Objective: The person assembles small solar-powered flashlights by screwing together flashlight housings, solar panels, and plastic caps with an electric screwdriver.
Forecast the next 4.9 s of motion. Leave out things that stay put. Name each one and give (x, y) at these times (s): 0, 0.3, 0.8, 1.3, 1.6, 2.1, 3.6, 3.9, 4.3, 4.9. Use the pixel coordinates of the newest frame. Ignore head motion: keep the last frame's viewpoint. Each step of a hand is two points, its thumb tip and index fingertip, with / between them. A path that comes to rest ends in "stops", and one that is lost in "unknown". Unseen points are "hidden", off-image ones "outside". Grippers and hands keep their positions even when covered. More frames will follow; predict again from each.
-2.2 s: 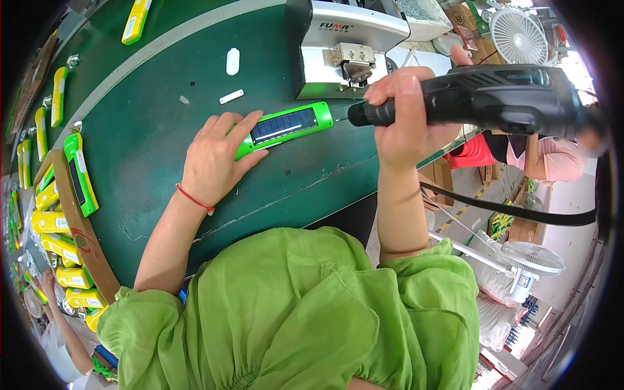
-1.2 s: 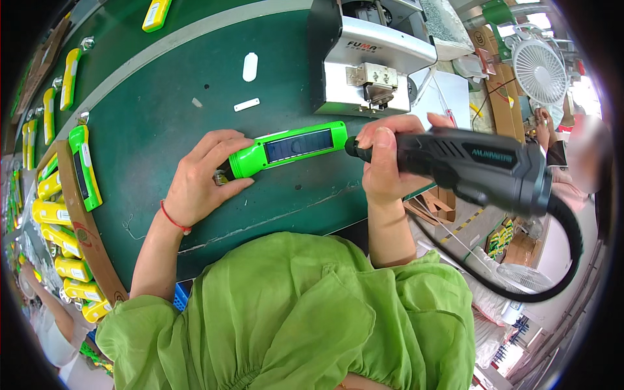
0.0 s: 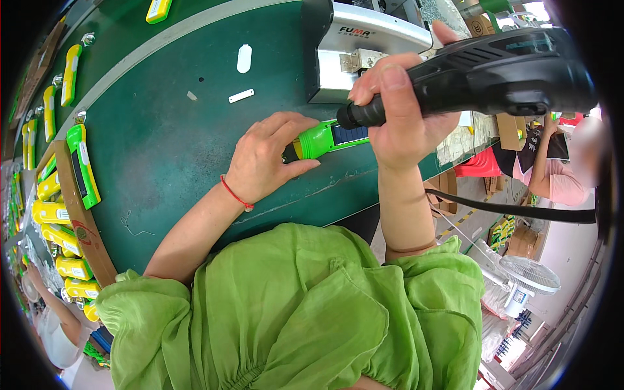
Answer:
black electric screwdriver: (473, 80) (453, 74) (452, 89) (509, 89) (483, 60) (460, 152) (483, 148) (488, 138) (528, 109) (434, 31)
green and yellow solar flashlight: (343, 135) (338, 136) (334, 137) (328, 124) (331, 125) (322, 128) outside stops
green and yellow solar flashlight: (159, 10) (159, 10) (159, 10) (159, 10) (159, 10) hidden outside (160, 8) (197, 133) (286, 152)
left hand: (312, 162)/(313, 124) (314, 163)/(312, 128) (313, 164)/(315, 128) (286, 154)/(291, 115) (291, 150)/(297, 112) (300, 148)/(308, 113) outside (162, 33)/(145, 23) (243, 138)/(237, 90) (306, 172)/(304, 136)
right hand: (391, 70)/(434, 25) (353, 73)/(400, 38) (340, 89)/(395, 47) (446, 50)/(498, 31) (427, 53)/(452, 11) (355, 123)/(410, 81) (415, 131)/(459, 94) (426, 118)/(472, 84) (473, 72)/(517, 54) (408, 21)/(410, 10)

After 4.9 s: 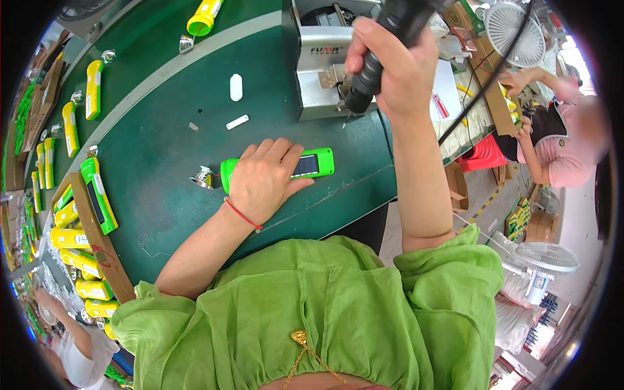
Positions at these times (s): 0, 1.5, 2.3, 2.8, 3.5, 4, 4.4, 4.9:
black electric screwdriver: (395, 34) (425, 110) (475, 75) (475, 65) (456, 143) (437, 137) (453, 100) (430, 30)
green and yellow solar flashlight: (278, 169) (268, 165) (279, 157) (280, 157) (279, 159) (279, 161) (282, 152) (329, 142)
left hand: (306, 186)/(300, 152) (312, 186)/(301, 153) (310, 167)/(299, 137) (308, 169)/(301, 138) unknown
right hand: (368, 31)/(370, 20) (335, 125)/(378, 71) (421, 60)/(473, 24) (398, 51)/(445, 10) (378, 127)/(427, 87) (351, 131)/(400, 93) (385, 103)/(430, 63) (378, 40)/(392, 19)

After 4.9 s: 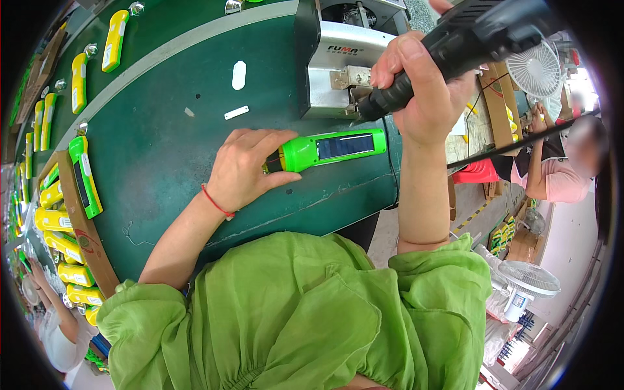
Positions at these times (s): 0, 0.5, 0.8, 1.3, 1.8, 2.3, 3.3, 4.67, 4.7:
black electric screwdriver: (458, 49) (443, 79) (439, 84) (483, 90) (457, 152) (447, 174) (509, 203) (501, 139) (506, 135)
green and yellow solar flashlight: (334, 148) (334, 149) (331, 151) (324, 144) (321, 143) (315, 142) (249, 165) (225, 1) (225, 1)
green and yellow solar flashlight: (114, 41) (114, 41) (114, 41) (114, 41) (114, 41) (114, 41) (114, 41) (85, 85) (88, 97)
left hand: (294, 175)/(294, 135) (307, 174)/(304, 135) (308, 174)/(304, 136) (286, 169)/(287, 128) (291, 165)/(294, 125) (293, 166)/(294, 125) (235, 180)/(235, 143) (103, 83)/(79, 76) (112, 92)/(87, 80)
right hand: (402, 49)/(419, 29) (354, 85)/(398, 42) (339, 90)/(391, 55) (434, 60)/(490, 33) (391, 125)/(447, 75) (354, 152)/(422, 96) (475, 177)/(523, 122) (451, 117)/(488, 83) (458, 111)/(495, 78)

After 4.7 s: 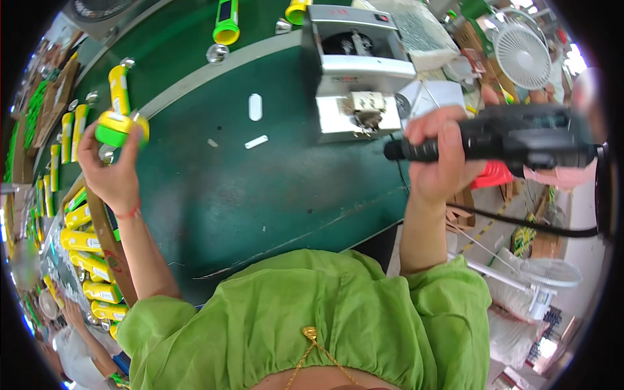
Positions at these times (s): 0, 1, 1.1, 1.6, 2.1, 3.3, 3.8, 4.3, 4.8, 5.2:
black electric screwdriver: (497, 138) (434, 100) (413, 98) (408, 103) (499, 110) (467, 166) (448, 168) (442, 172) (454, 146) (482, 91)
green and yellow solar flashlight: (121, 130) (284, 186) (283, 186) (283, 187) (299, 172) (298, 174) (299, 174) (299, 176) (306, 178) (344, 170)
left hand: (142, 126)/(117, 114) (330, 195)/(320, 168) (330, 197)/(318, 171) (316, 199)/(307, 166) (322, 183)/(316, 154) (322, 182)/(318, 153) (321, 189)/(316, 153) (268, 209)/(268, 172) (274, 204)/(275, 169) (310, 197)/(310, 161)
right hand: (449, 125)/(483, 86) (355, 118)/(387, 76) (342, 123)/(375, 80) (330, 132)/(366, 92) (446, 91)/(487, 59) (399, 152)/(448, 108) (367, 155)/(414, 126) (361, 165)/(411, 123) (393, 149)/(439, 104) (419, 86)/(459, 43)

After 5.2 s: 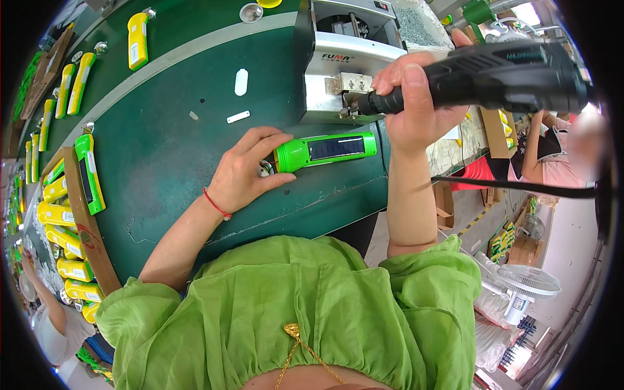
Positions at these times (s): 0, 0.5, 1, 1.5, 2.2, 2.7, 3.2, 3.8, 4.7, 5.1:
black electric screwdriver: (478, 80) (453, 42) (434, 73) (424, 79) (431, 109) (472, 80) (453, 119) (420, 172) (397, 171) (473, 149)
green and yellow solar flashlight: (326, 150) (328, 151) (337, 151) (332, 151) (327, 153) (325, 144) (319, 141) (310, 145) (310, 152) (290, 151)
left hand: (288, 177)/(291, 139) (293, 175)/(292, 141) (306, 173)/(307, 140) (308, 175)/(307, 141) (306, 174)/(309, 143) (288, 168)/(291, 135) (289, 163)/(292, 131) (290, 168)/(293, 135) (299, 174)/(300, 138) (262, 178)/(259, 143)
right hand: (413, 66)/(459, 32) (392, 46)/(422, 5) (364, 79)/(405, 38) (353, 88)/(392, 51) (334, 106)/(387, 70) (400, 59)/(431, 38) (388, 100)/(442, 57) (318, 144)/(376, 106) (313, 170)/(356, 132) (402, 152)/(454, 94)

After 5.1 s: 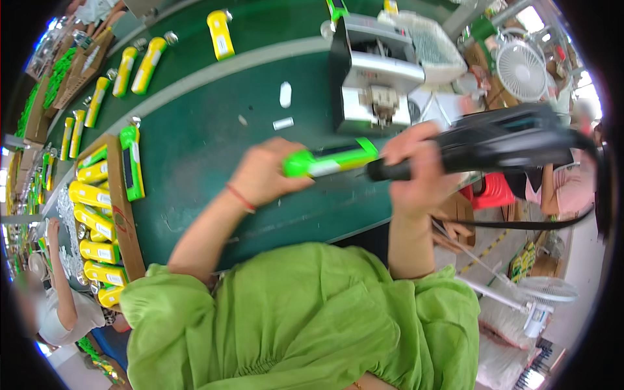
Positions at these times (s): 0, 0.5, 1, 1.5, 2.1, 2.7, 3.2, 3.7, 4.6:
black electric screwdriver: (478, 144) (490, 165) (467, 143) (439, 157) (418, 131) (478, 177) (452, 173) (457, 185) (463, 143)
green and yellow solar flashlight: (330, 159) (271, 128) (305, 159) (304, 164) (304, 161) (296, 145) (293, 151) (295, 158) (320, 189)
left hand: (303, 181)/(302, 151) (249, 168)/(244, 142) (280, 187)/(283, 147) (323, 178)/(325, 149) (318, 177)/(324, 145) (308, 160)/(307, 135) (336, 161)/(330, 135) (340, 164)/(338, 142) (324, 212)/(329, 168)
right hand: (424, 147)/(462, 105) (473, 176)/(491, 124) (404, 138)/(442, 96) (377, 146)/(412, 115) (363, 133)/(391, 111) (435, 167)/(467, 139) (401, 169)/(435, 139) (401, 181)/(436, 153) (401, 186)/(455, 157)

